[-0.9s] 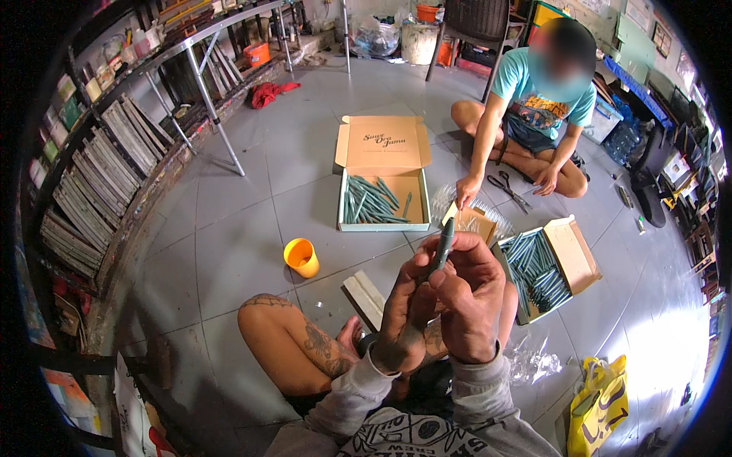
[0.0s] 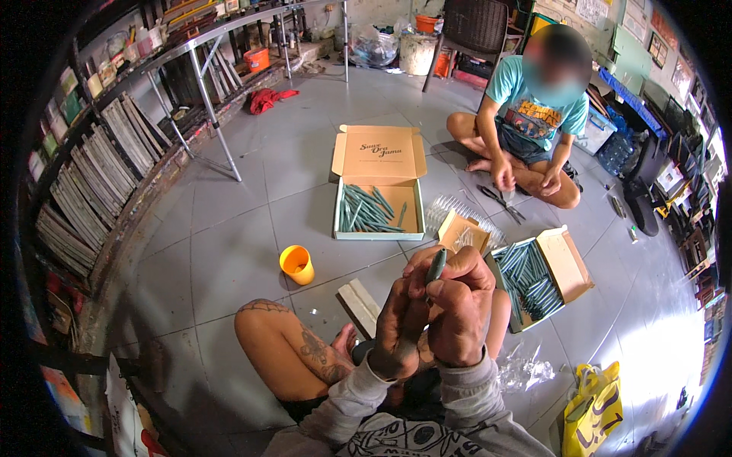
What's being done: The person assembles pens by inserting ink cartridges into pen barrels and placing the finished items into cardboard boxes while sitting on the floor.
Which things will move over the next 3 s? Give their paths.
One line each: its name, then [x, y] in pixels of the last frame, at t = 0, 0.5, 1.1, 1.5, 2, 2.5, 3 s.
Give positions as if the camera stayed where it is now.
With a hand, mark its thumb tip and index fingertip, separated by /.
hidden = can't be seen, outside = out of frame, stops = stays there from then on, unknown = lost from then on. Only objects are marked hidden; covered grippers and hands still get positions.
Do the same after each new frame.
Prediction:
teal pen: [436, 271] [435, 276] [393, 263] [387, 255] [380, 247] [362, 257] [364, 256]
left hand: [418, 308]/[428, 283] [417, 307]/[428, 291] [387, 288]/[407, 258] [364, 279]/[405, 248] [352, 274]/[389, 237] [328, 290]/[356, 243] [330, 291]/[359, 247]
right hand: [430, 287]/[440, 276] [430, 281]/[439, 282] [537, 283]/[524, 307] [529, 334]/[515, 357] [474, 341]/[475, 339] [409, 298]/[406, 293] [418, 292]/[414, 291]

